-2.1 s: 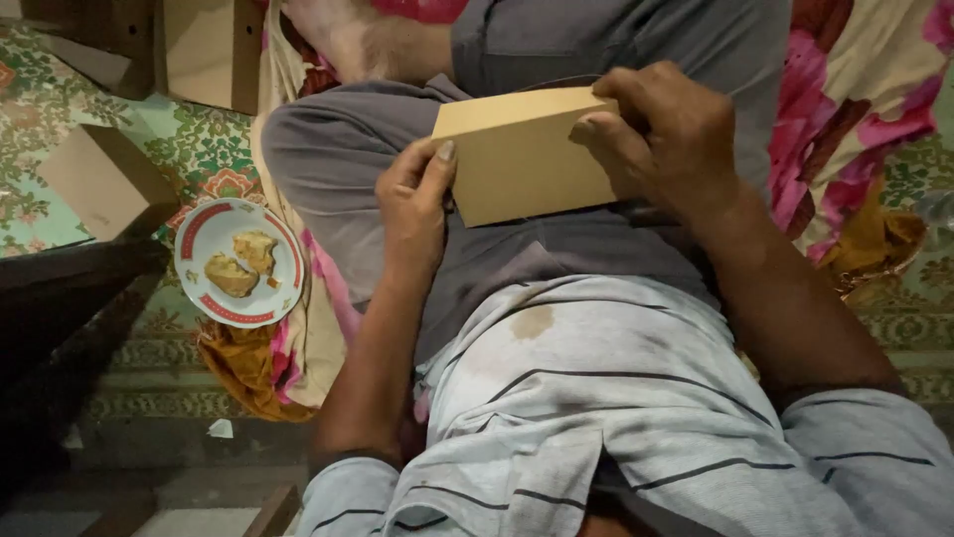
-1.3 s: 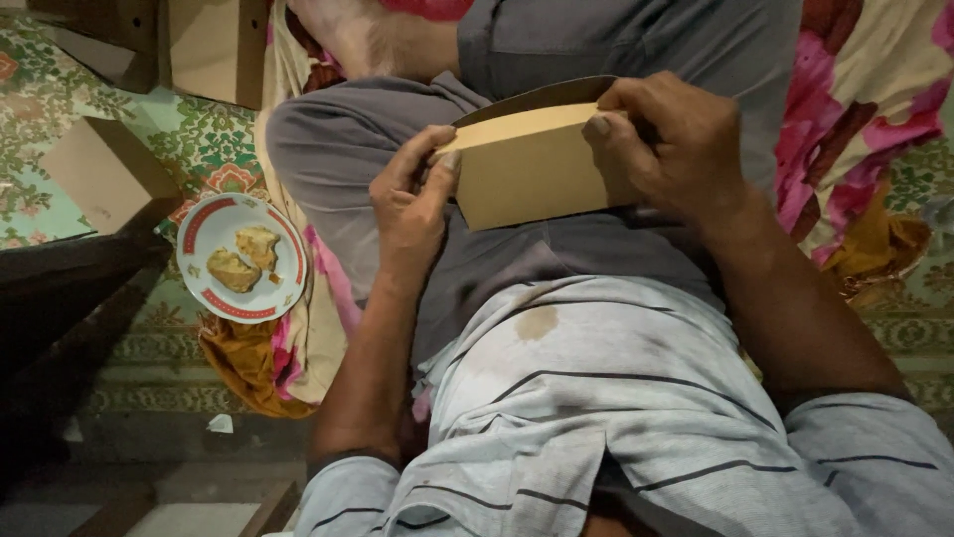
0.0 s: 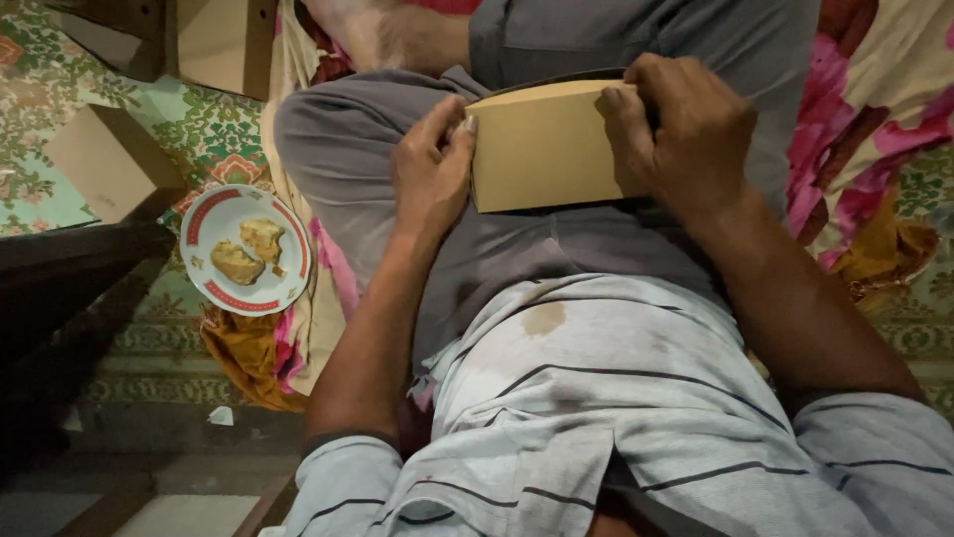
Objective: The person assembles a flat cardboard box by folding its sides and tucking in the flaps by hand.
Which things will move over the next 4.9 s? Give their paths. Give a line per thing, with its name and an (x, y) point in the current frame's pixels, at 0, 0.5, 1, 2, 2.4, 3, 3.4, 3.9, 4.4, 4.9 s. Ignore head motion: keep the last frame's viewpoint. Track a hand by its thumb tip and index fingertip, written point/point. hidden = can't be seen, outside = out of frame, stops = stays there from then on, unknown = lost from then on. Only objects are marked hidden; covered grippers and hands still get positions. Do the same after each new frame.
left hand: (465, 132)/(465, 109) (467, 124)/(460, 92) (467, 129)/(458, 98) (463, 117)/(467, 102) (524, 87)/(540, 82) (547, 74)/(553, 62) (584, 74)/(567, 70) (586, 66)/(582, 60) (586, 68)/(576, 64) (521, 81)/(497, 101)
right hand: (616, 82)/(632, 94) (625, 70)/(645, 51) (621, 77)/(632, 45) (609, 102)/(622, 64) (607, 105)/(619, 70) (599, 96)/(615, 42) (601, 99)/(612, 68) (600, 105)/(606, 56) (597, 91)/(609, 70) (593, 85)/(608, 65)

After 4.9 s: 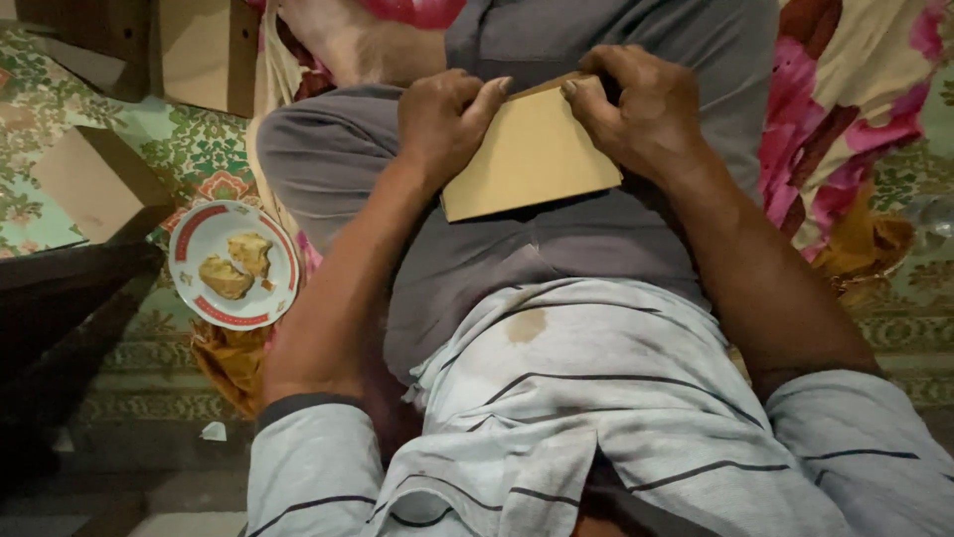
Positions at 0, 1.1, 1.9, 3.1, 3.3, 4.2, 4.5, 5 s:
folded brown cardboard box: (531, 154) (534, 176) (536, 172) hidden hidden outside stops
left hand: (503, 85)/(481, 104) (434, 155)/(432, 110) (459, 147)/(454, 116) (192, 102)/(212, 97) (213, 100)/(217, 109) (488, 124)/(486, 106) (487, 112)/(487, 94) (490, 103)/(492, 90)
right hand: (573, 88)/(588, 68) (606, 126)/(605, 108) (578, 137)/(585, 84) (590, 135)/(580, 114) (571, 147)/(563, 127) unknown

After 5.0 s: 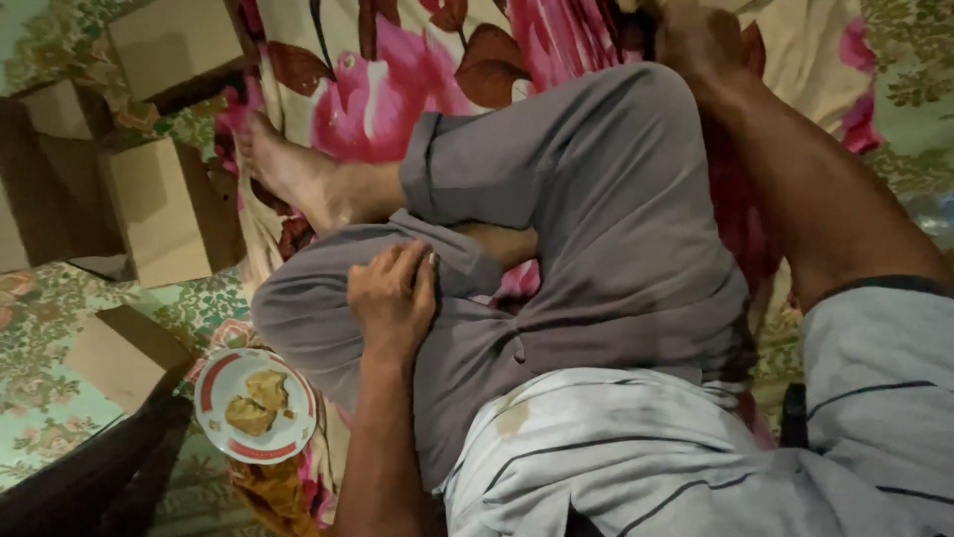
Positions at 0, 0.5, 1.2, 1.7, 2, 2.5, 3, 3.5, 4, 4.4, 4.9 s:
die-cut cardboard box blank: (634, 7) (706, 4) (675, 1) (623, 68) (582, 122) (486, 247) (491, 279) (484, 284) (495, 281) (490, 273) (484, 264)
left hand: (427, 257)/(425, 246) (434, 258)/(432, 247) (431, 262)/(430, 247) (434, 257)/(432, 247) (439, 258)/(434, 249) (325, 275)/(382, 237) (399, 283)/(399, 279) (395, 289)/(402, 270) (387, 281)/(403, 270) (400, 278)/(410, 267) (388, 256)/(383, 237)
right hand: (652, 27)/(669, 31) (694, 2)/outside (625, 19)/(652, 12) unknown

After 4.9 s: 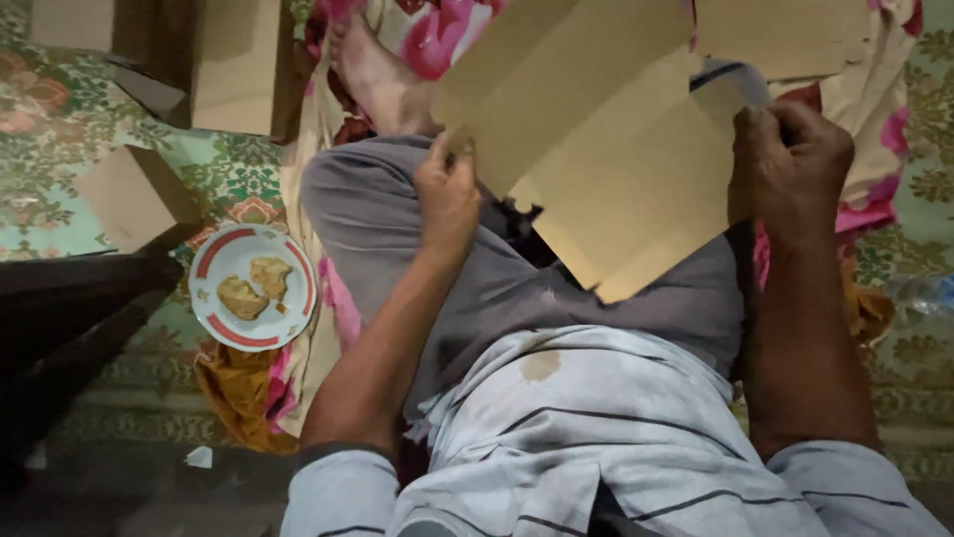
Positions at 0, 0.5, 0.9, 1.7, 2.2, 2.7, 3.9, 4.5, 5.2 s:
die-cut cardboard box blank: (596, 134) (492, 105) (484, 158) (513, 137) (539, 123) (530, 121) (511, 117) stops
left hand: (469, 145)/(468, 128) (478, 165)/(475, 123) (472, 242)/(490, 230) (506, 235)/(490, 210) (497, 178)/(523, 195) (491, 182)/(497, 193) (500, 182)/(506, 183) (500, 180)/(507, 185) (503, 177)/(502, 198)
right hand: (756, 115)/(751, 124) (604, 240)/(596, 213) (637, 180)/(603, 171) (572, 165)/(578, 184) (582, 158)/(582, 172) (568, 180)/(572, 183) (589, 187)/(592, 201) (563, 212)/(567, 195) (540, 195)/(526, 177)

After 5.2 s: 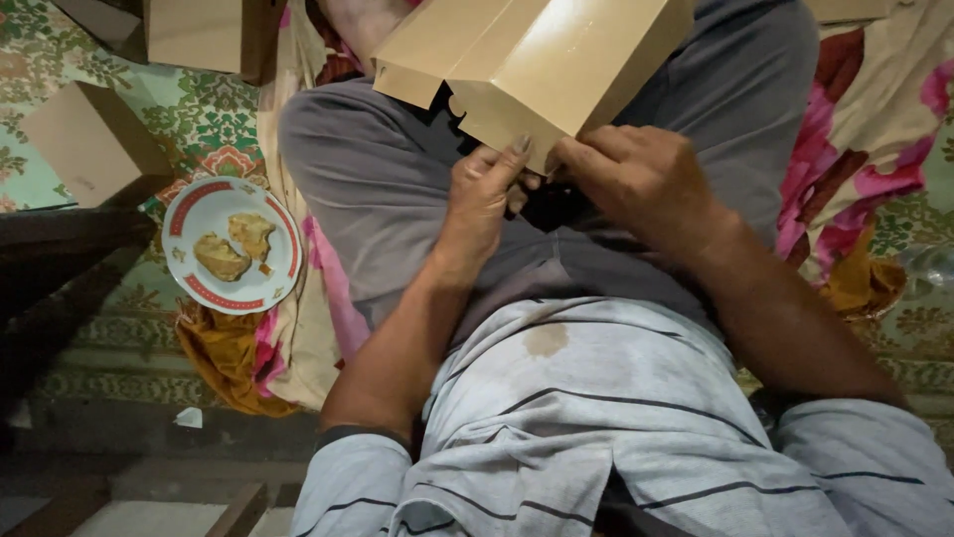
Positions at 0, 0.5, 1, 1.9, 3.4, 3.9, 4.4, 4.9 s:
die-cut cardboard box blank: (537, 63) (529, 64) (571, 118) (602, 143) (601, 155) (602, 154) (598, 150) (589, 150)
left hand: (525, 140)/(521, 163) (534, 148)/(535, 173) (601, 205)/(607, 204) (613, 249)/(630, 242) (578, 231)/(588, 246) (585, 236)/(589, 247) (582, 230)/(587, 240) (553, 228)/(567, 238)
right hand: (568, 162)/(554, 141) (574, 170)/(580, 160) (686, 208)/(685, 201) (684, 254)/(686, 249) (664, 259)/(670, 263) (665, 260)/(670, 252) (656, 243)/(667, 228) (656, 243)/(675, 201)

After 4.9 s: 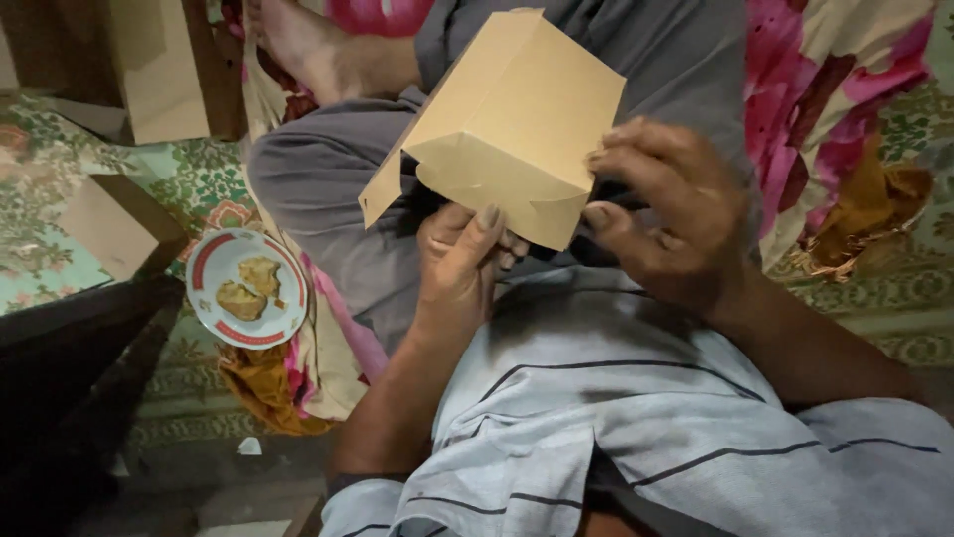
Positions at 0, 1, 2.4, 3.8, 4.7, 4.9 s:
die-cut cardboard box blank: (507, 127) (493, 134) (531, 196) (581, 77) (552, 175) (546, 181)
left hand: (490, 212)/(508, 218) (533, 264)/(516, 193) (550, 260)/(533, 203) (505, 251)/(515, 249) (467, 200)/(463, 152) (483, 193)/(493, 192)
right hand: (592, 205)/(597, 159) (566, 241)/(566, 188) (721, 86)/(647, 92) (706, 49)/(670, 61) (643, 130)/(610, 101) (632, 122)/(600, 84)

